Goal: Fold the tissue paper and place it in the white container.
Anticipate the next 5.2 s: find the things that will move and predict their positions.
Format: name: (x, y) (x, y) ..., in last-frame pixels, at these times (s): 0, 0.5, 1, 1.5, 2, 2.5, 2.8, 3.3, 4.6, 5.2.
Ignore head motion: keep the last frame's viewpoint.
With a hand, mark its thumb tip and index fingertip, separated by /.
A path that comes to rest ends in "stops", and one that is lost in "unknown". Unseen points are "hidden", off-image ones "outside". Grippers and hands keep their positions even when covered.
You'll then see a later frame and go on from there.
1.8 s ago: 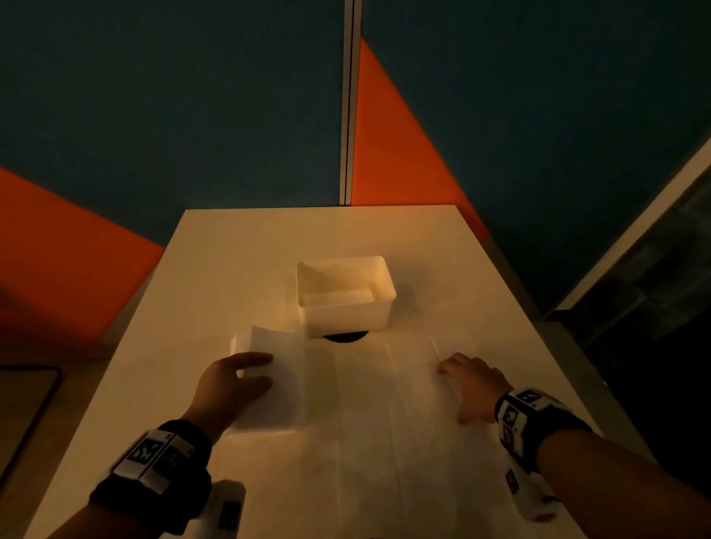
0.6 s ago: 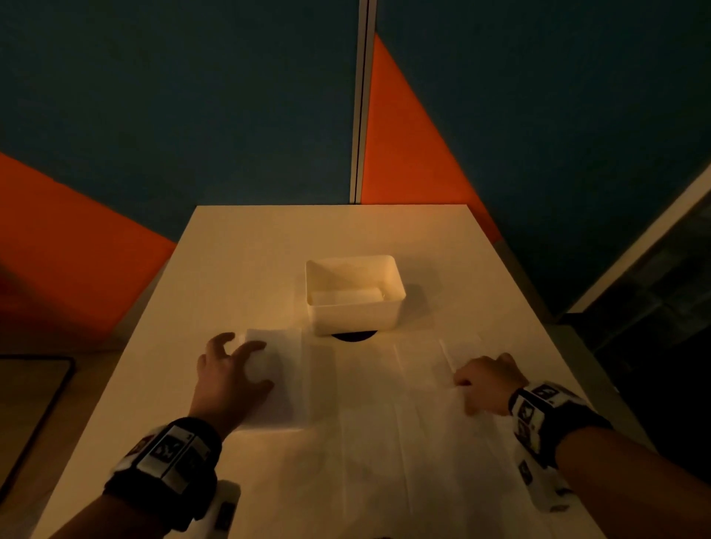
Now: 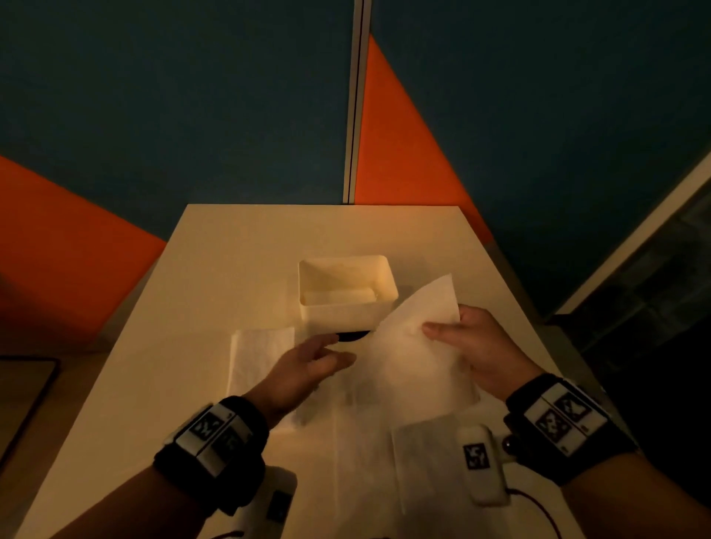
white tissue sheet: (417, 356) (379, 352) (396, 365) (359, 405) (266, 375) (268, 378) (268, 377) (265, 376) (253, 355) (253, 355)
white tissue sheet: hidden hidden hidden hidden hidden hidden hidden hidden (356, 330) (382, 340)
left hand: (351, 355)/(347, 336) (347, 326)/(357, 320) (325, 324)/(353, 324) (360, 373)/(373, 364) (251, 367)/(259, 345) (256, 379)/(265, 350) (254, 378)/(263, 349) (252, 376)/(254, 348) (339, 334)/(346, 304) (339, 328)/(309, 268)
right hand: (423, 326)/(419, 312) (416, 333)/(407, 307) (434, 336)/(431, 339) (389, 344)/(378, 331) (432, 436)/(415, 411) (443, 439)/(412, 437) (442, 438)/(412, 422) (439, 431)/(420, 390) (414, 323)/(412, 298) (416, 340)/(437, 276)

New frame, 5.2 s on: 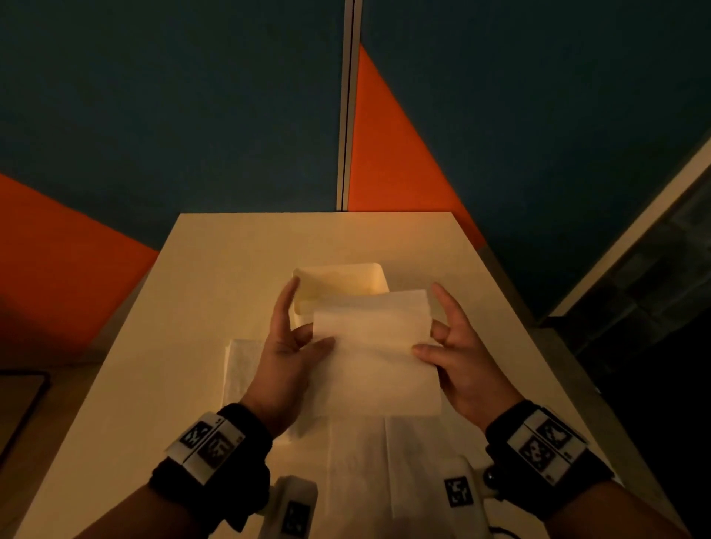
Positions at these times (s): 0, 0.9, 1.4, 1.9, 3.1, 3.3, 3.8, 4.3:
white tissue sheet: (375, 355) (375, 377) (372, 412) (286, 390) (264, 392) (254, 383) stops
white tissue sheet: hidden hidden hidden (459, 412) (465, 420) (461, 416) (400, 341) (372, 337)
left hand: (333, 338)/(303, 279) (344, 361)/(354, 340) (351, 375)/(367, 355) (279, 360)/(283, 337) (251, 393)/(247, 366) (257, 384)/(247, 350) (344, 354)/(341, 341) (343, 330)/(350, 324)
right hand: (411, 349)/(431, 284) (422, 330)/(408, 313) (394, 374)/(387, 332) (451, 399)/(434, 380) (470, 410)/(468, 408) (464, 388)/(460, 390) (425, 318)/(418, 305) (405, 338)/(397, 315)

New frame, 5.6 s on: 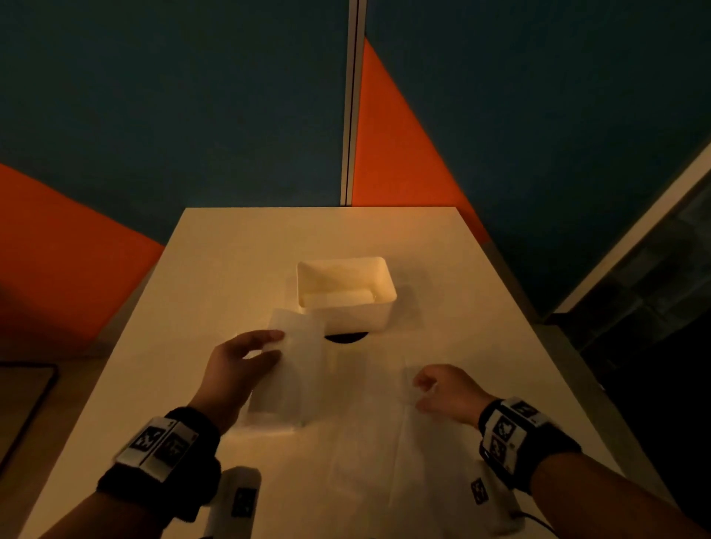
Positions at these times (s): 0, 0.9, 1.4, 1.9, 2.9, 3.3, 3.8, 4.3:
white tissue sheet: (288, 368) (262, 377) (254, 352) (254, 352) (254, 352) (254, 352) hidden hidden
white tissue sheet: (428, 439) (431, 436) (399, 402) (381, 358) (394, 367) (362, 388) (273, 375) (264, 375)
white tissue sheet: hidden hidden hidden (429, 429) (429, 429) (429, 429) (429, 429) (430, 413)
left hand: (275, 351)/(283, 336) (253, 377)/(251, 357) (304, 347)/(305, 351) (346, 329)/(356, 325) (342, 329)/(364, 335) (355, 355)/(369, 343) (270, 356)/(275, 341) (257, 370)/(259, 344)
right hand: (418, 408)/(415, 388) (406, 433)/(417, 412) (408, 366)/(410, 368) (411, 321)/(402, 315) (427, 324)/(431, 335) (395, 330)/(382, 321) (433, 409)/(409, 370) (430, 410)/(411, 376)

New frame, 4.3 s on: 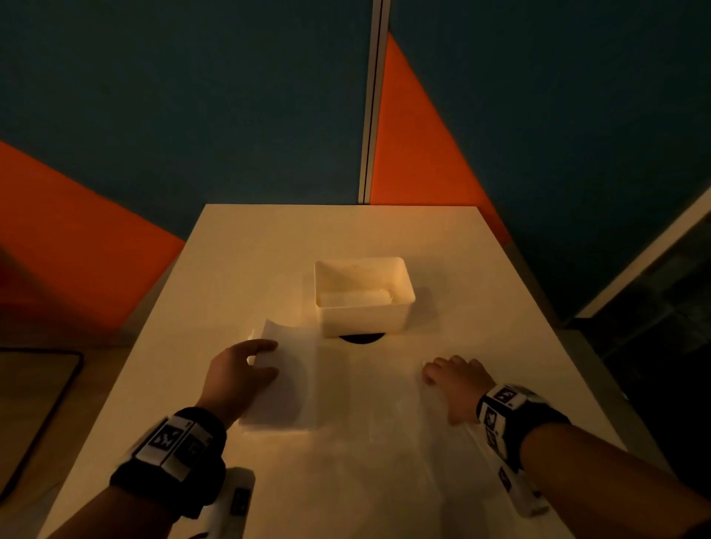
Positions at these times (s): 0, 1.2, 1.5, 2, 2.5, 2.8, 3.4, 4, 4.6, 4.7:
white tissue sheet: (282, 376) (270, 358) (270, 358) (270, 358) (270, 358) (270, 358) hidden hidden hidden hidden
white tissue sheet: (453, 425) (436, 357) (423, 341) (406, 365) (410, 414) (376, 373) (286, 377) (278, 376) (269, 352) (269, 352)
white tissue sheet: hidden hidden hidden hidden hidden hidden (459, 418) (461, 400) (434, 347) (422, 345)
left hand: (274, 368)/(276, 343) (362, 347)/(349, 325) (384, 327)/(391, 327) (362, 322)/(376, 317) (381, 361)/(401, 352) (354, 345)/(367, 329) (275, 373)/(273, 354) (263, 378)/(266, 356) (355, 356)/(365, 318) (373, 350)/(348, 277)
right hand: (447, 416)/(429, 380) (447, 322)/(442, 299) (432, 317)/(428, 297) (428, 338)/(420, 318) (411, 345)/(410, 348) (422, 320)/(411, 309) (437, 408)/(491, 396) (444, 412)/(468, 400) (435, 334)/(426, 325) (428, 330)/(418, 319)

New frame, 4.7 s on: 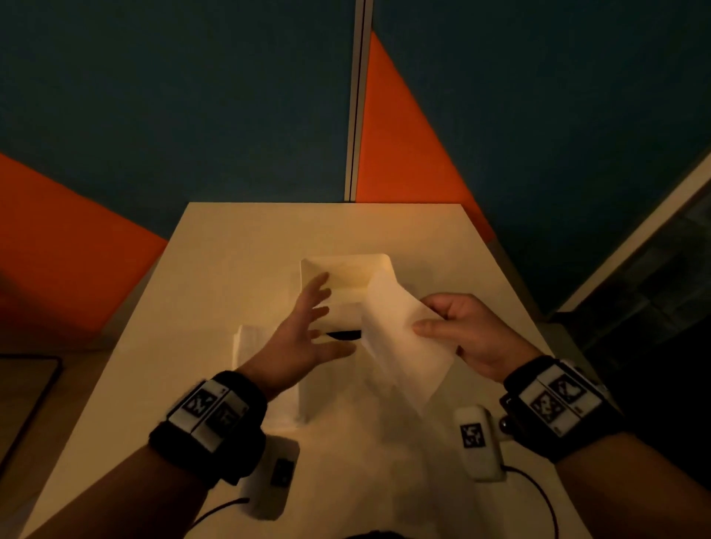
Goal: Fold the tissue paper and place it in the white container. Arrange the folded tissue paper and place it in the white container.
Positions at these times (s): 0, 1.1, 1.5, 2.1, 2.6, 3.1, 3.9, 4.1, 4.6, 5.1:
white tissue sheet: (407, 339) (386, 331) (390, 382) (365, 368) (267, 372) hidden hidden hidden hidden hidden
stack of folded white tissues: hidden hidden hidden hidden hidden (274, 374) (358, 379) stops
stack of folded white tissues: (266, 385) (266, 385) (266, 385) (266, 385) (266, 385) (273, 383) (358, 389) (361, 393) (358, 392) (358, 401)
left hand: (358, 346)/(333, 274) (345, 319)/(361, 309) (369, 347)/(384, 345) (356, 359)/(364, 327) (260, 364)/(258, 338) (276, 368)/(274, 355) (351, 373)/(340, 350) (358, 369)/(343, 337) (345, 371)/(340, 382) (352, 370)/(331, 370)
right hand: (412, 325)/(402, 314) (420, 319)/(409, 302) (412, 335)/(420, 345) (386, 347)/(380, 329) (425, 404)/(428, 388) (397, 381)/(406, 371) (361, 364)/(364, 366) (355, 372)/(361, 359) (359, 383)/(370, 364) (365, 382)/(372, 362)

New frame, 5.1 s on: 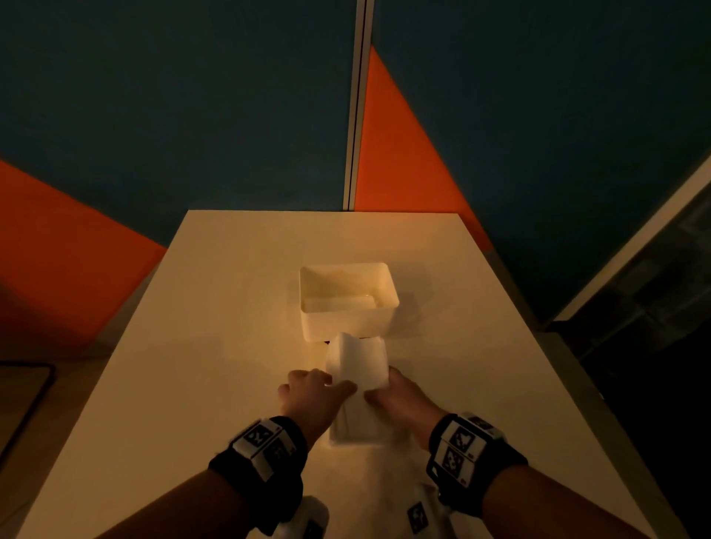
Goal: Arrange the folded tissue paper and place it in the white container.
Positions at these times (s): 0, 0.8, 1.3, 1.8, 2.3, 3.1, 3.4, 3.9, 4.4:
stack of folded white tissues: (359, 387) (367, 369) (362, 403) (371, 337) (358, 280) (348, 290) (348, 293) (350, 291) (345, 294)
left hand: (350, 378)/(329, 379) (361, 359)/(369, 336) (368, 384)/(383, 349) (347, 331)/(341, 323) (326, 278)/(314, 259) (325, 296)/(325, 286) (331, 297)/(326, 294) (336, 290)/(325, 293) (324, 355)/(304, 349)
right hand: (362, 391)/(370, 371) (368, 341)/(373, 334) (374, 353)/(371, 337) (397, 324)/(394, 318) (390, 280)/(405, 259) (362, 284)/(363, 290) (364, 288)/(365, 299) (371, 278)/(370, 285) (377, 353)/(380, 357)

